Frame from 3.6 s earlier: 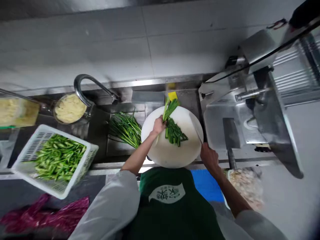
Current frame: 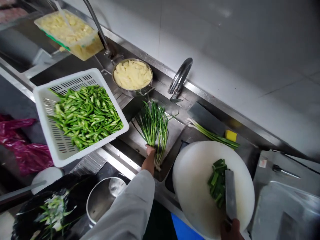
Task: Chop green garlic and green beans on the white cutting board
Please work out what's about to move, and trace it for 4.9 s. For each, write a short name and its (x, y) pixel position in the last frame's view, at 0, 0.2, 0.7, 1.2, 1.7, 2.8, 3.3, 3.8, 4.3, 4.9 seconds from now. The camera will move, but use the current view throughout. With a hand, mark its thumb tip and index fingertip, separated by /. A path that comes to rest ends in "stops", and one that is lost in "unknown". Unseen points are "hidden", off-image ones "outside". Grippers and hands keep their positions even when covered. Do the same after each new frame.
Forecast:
steel cleaver with black handle: (230, 195) (230, 195) (254, 211) (215, 184) (231, 193) (239, 192) (245, 200) stops
large bunch of green garlic: (150, 132) (148, 136) (137, 157) (156, 175) (177, 183) (148, 184) (141, 199) (138, 205) (124, 229) (180, 192)
pile of chopped green garlic leaves: (218, 182) (218, 182) (218, 182) (227, 183) (245, 198) (249, 201) stops

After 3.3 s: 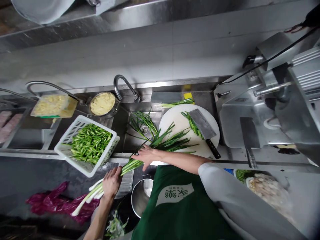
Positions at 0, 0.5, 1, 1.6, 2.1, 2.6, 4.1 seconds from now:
steel cleaver with black handle: (204, 127) (204, 127) (204, 127) (204, 127) (204, 127) (204, 127) (185, 135)
large bunch of green garlic: (138, 161) (138, 165) (122, 164) (163, 147) (160, 151) (163, 150) (157, 154)
left hand: (120, 173)/(121, 169) (119, 178)/(122, 173) (108, 168)/(112, 163) (154, 156)/(153, 145) (152, 157)/(153, 151) (166, 157)/(163, 141) (167, 149)/(166, 145)
right hand: (143, 166)/(133, 155) (151, 166)/(140, 155) (137, 170)/(132, 163) (166, 149)/(162, 148) (169, 149)/(164, 144) (171, 147)/(167, 146) (195, 153)/(195, 154)

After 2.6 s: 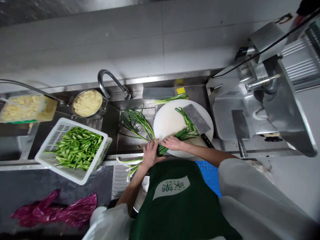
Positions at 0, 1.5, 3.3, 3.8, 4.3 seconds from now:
steel cleaver with black handle: (198, 122) (181, 133) (194, 120) stops
large bunch of green garlic: (159, 149) (153, 154) outside outside hidden
handful of green garlic leaf tips: hidden hidden (172, 131) (165, 129) outside
left hand: (163, 155)/(158, 140) (164, 148)/(162, 144) outside unknown
right hand: (167, 145)/(164, 145) (192, 150)/(192, 151) (170, 137)/(166, 130) (160, 131)/(161, 129) outside

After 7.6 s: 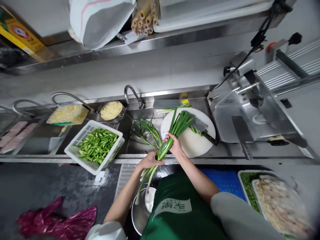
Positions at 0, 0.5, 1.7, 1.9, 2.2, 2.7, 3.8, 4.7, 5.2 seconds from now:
steel cleaver with black handle: (200, 126) (200, 126) (192, 121) (186, 124) (185, 127) (186, 121) (169, 130) (177, 131) (173, 133)
large bunch of green garlic: (165, 147) (176, 138) (165, 141) (164, 141) (162, 142) (161, 144) (156, 148) (130, 119) (168, 99)
left hand: (167, 160)/(164, 154) (176, 151)/(172, 150) unknown
right hand: (169, 133)/(169, 132) (185, 123)/(182, 120) (200, 134)/(202, 136) (195, 136)/(196, 138) (193, 137)/(195, 138) (192, 133)/(195, 135) (177, 139)/(179, 140) (184, 140)/(186, 141) (182, 142)/(183, 141)

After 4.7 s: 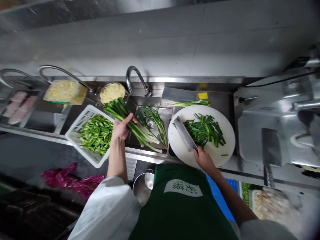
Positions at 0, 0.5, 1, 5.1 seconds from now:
steel cleaver with black handle: (186, 135) (185, 135) (189, 134) (221, 137)
large bunch of green garlic: (131, 125) (182, 94) (199, 98) (193, 103)
left hand: (134, 113)/(133, 116) (199, 98)/(197, 88) (208, 102)/(208, 92) unknown
right hand: (193, 150)/(195, 150) (191, 152)/(191, 150) (192, 152)/(190, 150) (218, 155)/(222, 153)

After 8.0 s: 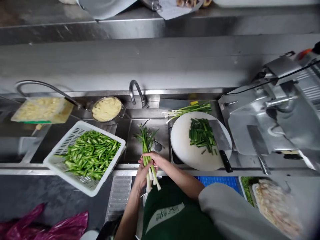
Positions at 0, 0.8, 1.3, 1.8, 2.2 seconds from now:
bunch of whole green garlic with white bulbs: (148, 155) (148, 157) (151, 155) (152, 148) (150, 143)
left hand: (152, 162)/(150, 165) (137, 170)/(141, 164) (146, 146)/(152, 151) (154, 140)/(152, 141) (154, 142)/(151, 140)
right hand: (141, 153)/(145, 154) (141, 150)/(145, 155) (150, 158)/(152, 164) (160, 161)/(162, 165) (161, 160)/(160, 162)

